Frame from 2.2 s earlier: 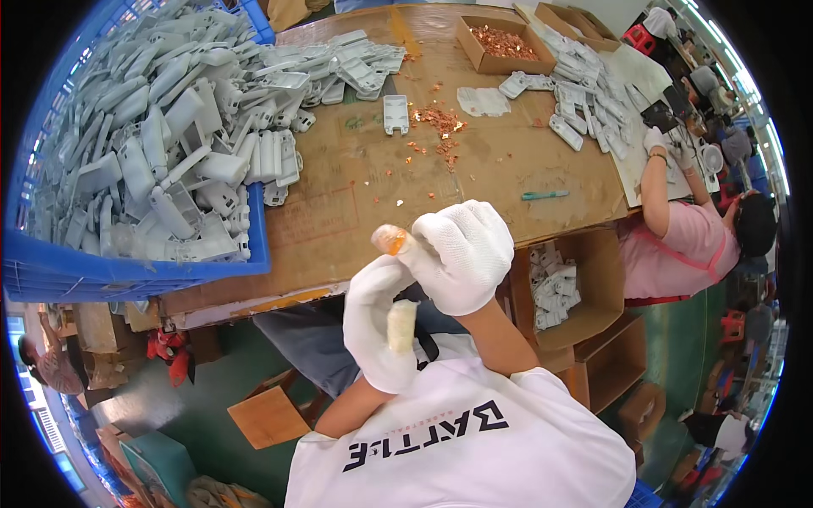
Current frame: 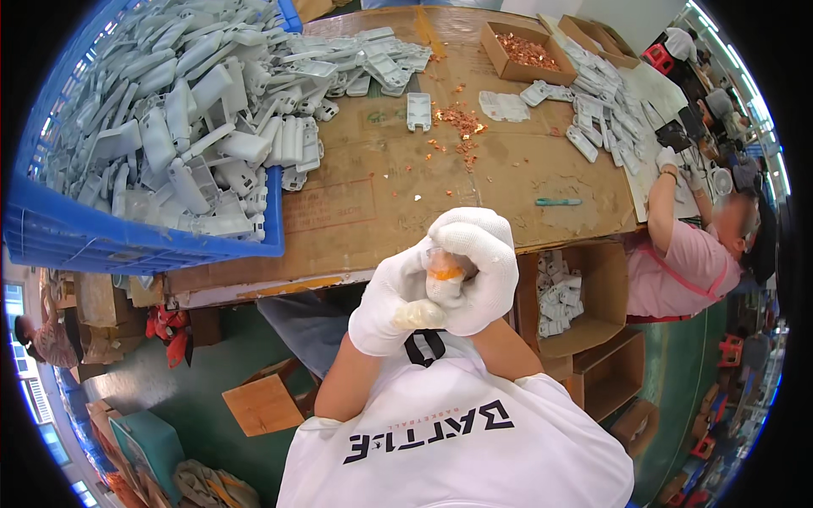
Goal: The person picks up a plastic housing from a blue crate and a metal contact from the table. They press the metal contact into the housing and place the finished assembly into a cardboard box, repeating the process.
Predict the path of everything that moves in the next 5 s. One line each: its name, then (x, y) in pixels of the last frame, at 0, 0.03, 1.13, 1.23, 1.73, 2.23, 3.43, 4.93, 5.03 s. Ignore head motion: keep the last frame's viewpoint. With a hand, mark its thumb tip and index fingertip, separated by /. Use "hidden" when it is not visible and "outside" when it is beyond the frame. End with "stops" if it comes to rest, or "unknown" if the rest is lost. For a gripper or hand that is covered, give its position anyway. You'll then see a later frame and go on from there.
left hand: (441, 321)/(454, 246) (444, 322)/(455, 246) (447, 302)/(472, 252) (451, 303)/(474, 252) (450, 310)/(468, 257) (457, 319)/(469, 276) (443, 327)/(447, 268) (423, 302)/(441, 250) (426, 307)/(440, 265)
right hand: (422, 263)/(440, 236) (422, 264)/(440, 237) (415, 284)/(438, 267) (413, 290)/(438, 272) (417, 308)/(439, 283) (414, 298)/(445, 268) (400, 277)/(424, 226) (404, 264)/(416, 229) (406, 267)/(415, 234)

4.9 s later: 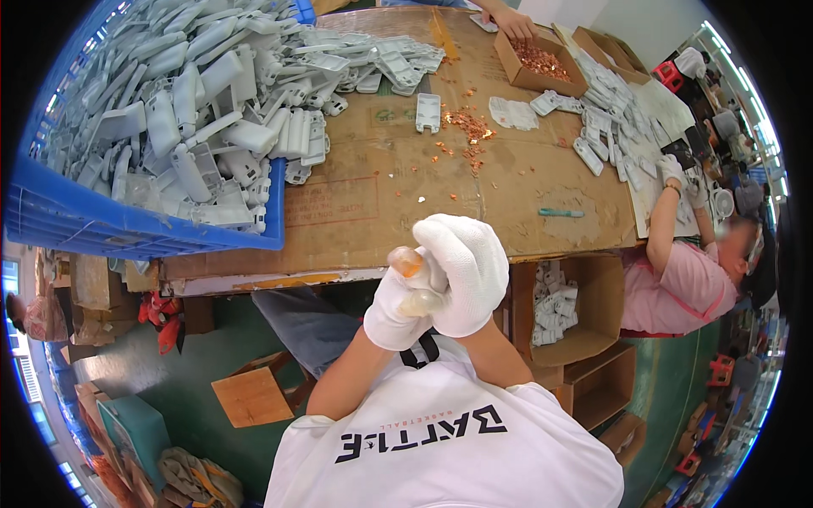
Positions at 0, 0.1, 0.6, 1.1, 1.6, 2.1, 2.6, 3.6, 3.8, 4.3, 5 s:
left hand: (424, 306)/(444, 254) (426, 311)/(442, 269) (423, 285)/(444, 241) (442, 295)/(449, 245) (464, 310)/(450, 257) (463, 320)/(452, 272) (459, 292)/(434, 233) (476, 257)/(473, 225) (458, 232)/(448, 246) (439, 226)/(457, 266) (384, 215)/(488, 240)
right hand: (407, 266)/(422, 232) (409, 269)/(422, 237) (415, 252)/(419, 226) (422, 245)/(423, 226) (488, 215)/(418, 229) (499, 205)/(435, 227) (496, 219)/(403, 205) (446, 233)/(393, 190) (414, 239)/(422, 191) (430, 241)/(453, 208) (436, 233)/(469, 194)

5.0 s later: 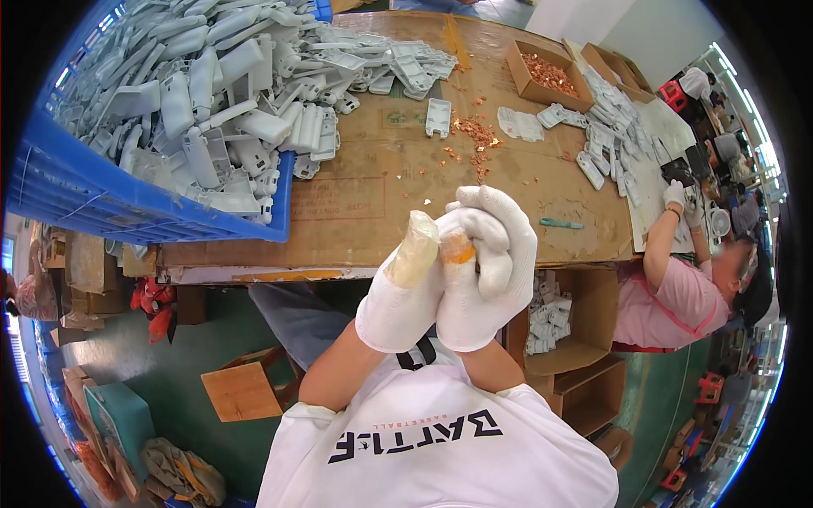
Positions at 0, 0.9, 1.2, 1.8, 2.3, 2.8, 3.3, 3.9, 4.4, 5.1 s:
left hand: (404, 210)/(501, 241) (461, 236)/(465, 256) (434, 245)/(456, 246) (416, 240)/(453, 235) (432, 241)/(453, 256) (389, 204)/(449, 213) (416, 200)/(392, 271) (388, 197)/(392, 267) (380, 199)/(386, 274) (332, 199)/(342, 254)
right hand: (450, 231)/(484, 196) (433, 248)/(460, 257) (419, 254)/(426, 220) (419, 250)/(424, 224) (412, 264)/(433, 221) (420, 239)/(461, 200) (410, 254)/(436, 209) (404, 256)/(434, 205) (396, 245)/(414, 196) (375, 242)/(394, 202)

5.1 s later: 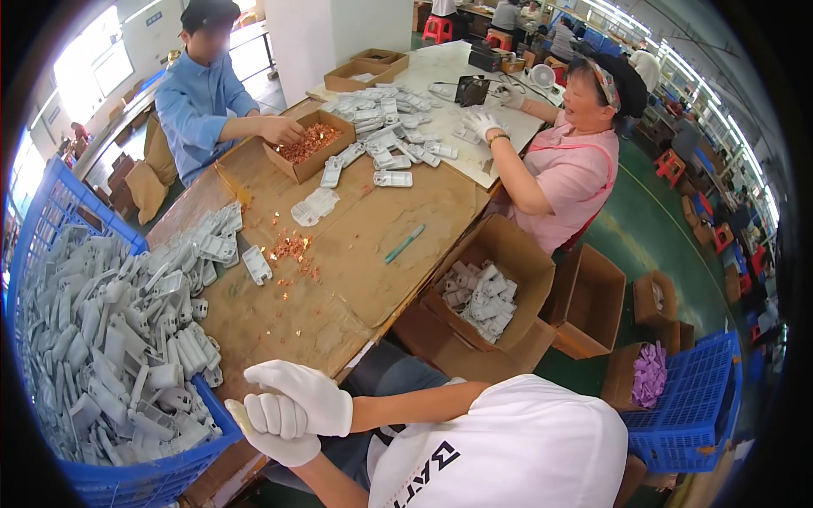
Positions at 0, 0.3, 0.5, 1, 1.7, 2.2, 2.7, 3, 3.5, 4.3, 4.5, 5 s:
small bunch of white plastic housings: (194, 352) (194, 352) (194, 352) (194, 352) (194, 352) (193, 349) (195, 346) (220, 343) (230, 341) (233, 348) (234, 339) (242, 340)
left hand: (226, 400)/(262, 427) (228, 408)/(248, 361) (232, 408)/(253, 359) (257, 397)/(286, 373) (262, 385)/(273, 364) (213, 364)/(184, 336) (216, 344)/(189, 337) (266, 337)/(242, 336) (286, 350)/(269, 348) (269, 368)/(236, 353) (259, 355)/(229, 344) (233, 358)/(226, 356)
right hand: (273, 403)/(254, 374) (274, 411)/(250, 389) (279, 428)/(260, 408) (280, 406)/(281, 380) (303, 371)/(287, 376) (374, 243)/(369, 239) (351, 281)/(343, 273) (336, 286)/(325, 283) (333, 286)/(330, 286) (339, 284)/(336, 278) (342, 287)/(335, 282) (333, 295)/(324, 295)

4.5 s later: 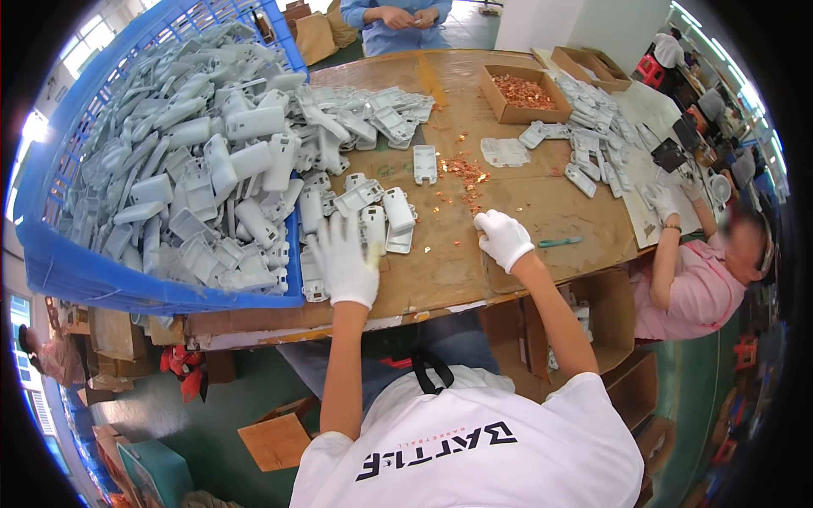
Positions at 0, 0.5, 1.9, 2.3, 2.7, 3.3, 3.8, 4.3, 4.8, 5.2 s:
white plastic housing: hidden (329, 227) (418, 263) (421, 276) (422, 276) (408, 273) (575, 169) (584, 162) hidden hidden
white plastic housing: hidden hidden hidden hidden hidden hidden hidden (350, 220) (366, 211) (389, 243)
left hand: (372, 241)/(352, 213) (342, 227)/(336, 220) (420, 270)/(412, 243) (418, 284)/(413, 254) (417, 277)/(415, 256) (409, 263)/(409, 254) (376, 240)/(360, 213) (368, 237)/(357, 232) (365, 219)/(363, 209) (395, 251)/(381, 220)
right hand: (484, 234)/(482, 226) (474, 236)/(466, 230) (425, 256)/(425, 243) (430, 266)/(428, 255) (433, 269)/(428, 254) (430, 278)/(417, 250) (573, 169)/(574, 160) (485, 209)/(477, 201) (475, 202)/(468, 201) (480, 195)/(472, 194)

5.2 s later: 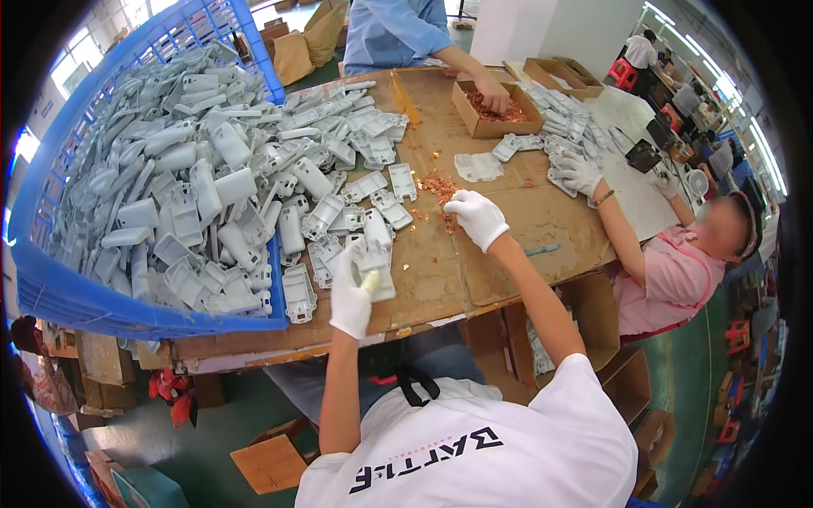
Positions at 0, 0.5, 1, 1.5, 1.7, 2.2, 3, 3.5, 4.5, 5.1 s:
white plastic housing: (370, 264) (398, 298) (396, 296) (395, 299) (402, 285) (399, 271) (405, 272) (398, 266) (402, 276) (568, 172)
small copper contact: hidden (442, 209) (442, 209) (441, 212) (446, 202) (395, 260) (408, 258) (397, 253) hidden hidden
left hand: (375, 272)/(360, 242) (400, 300)/(380, 273) (397, 300)/(382, 272) (398, 300)/(379, 273) (407, 284)/(389, 262) (404, 270)/(387, 245) (396, 261)/(399, 249) (387, 253)/(388, 241) (396, 272)/(388, 246) (360, 305)/(362, 302)
right hand: (456, 213)/(449, 212) (448, 222)/(447, 222) (449, 230)/(446, 226) (445, 228)/(445, 226) (455, 209)/(452, 205) (408, 264)/(401, 254) (409, 262)/(410, 256) (404, 261)/(398, 245) (412, 277)/(415, 240) (565, 164)/(572, 156)

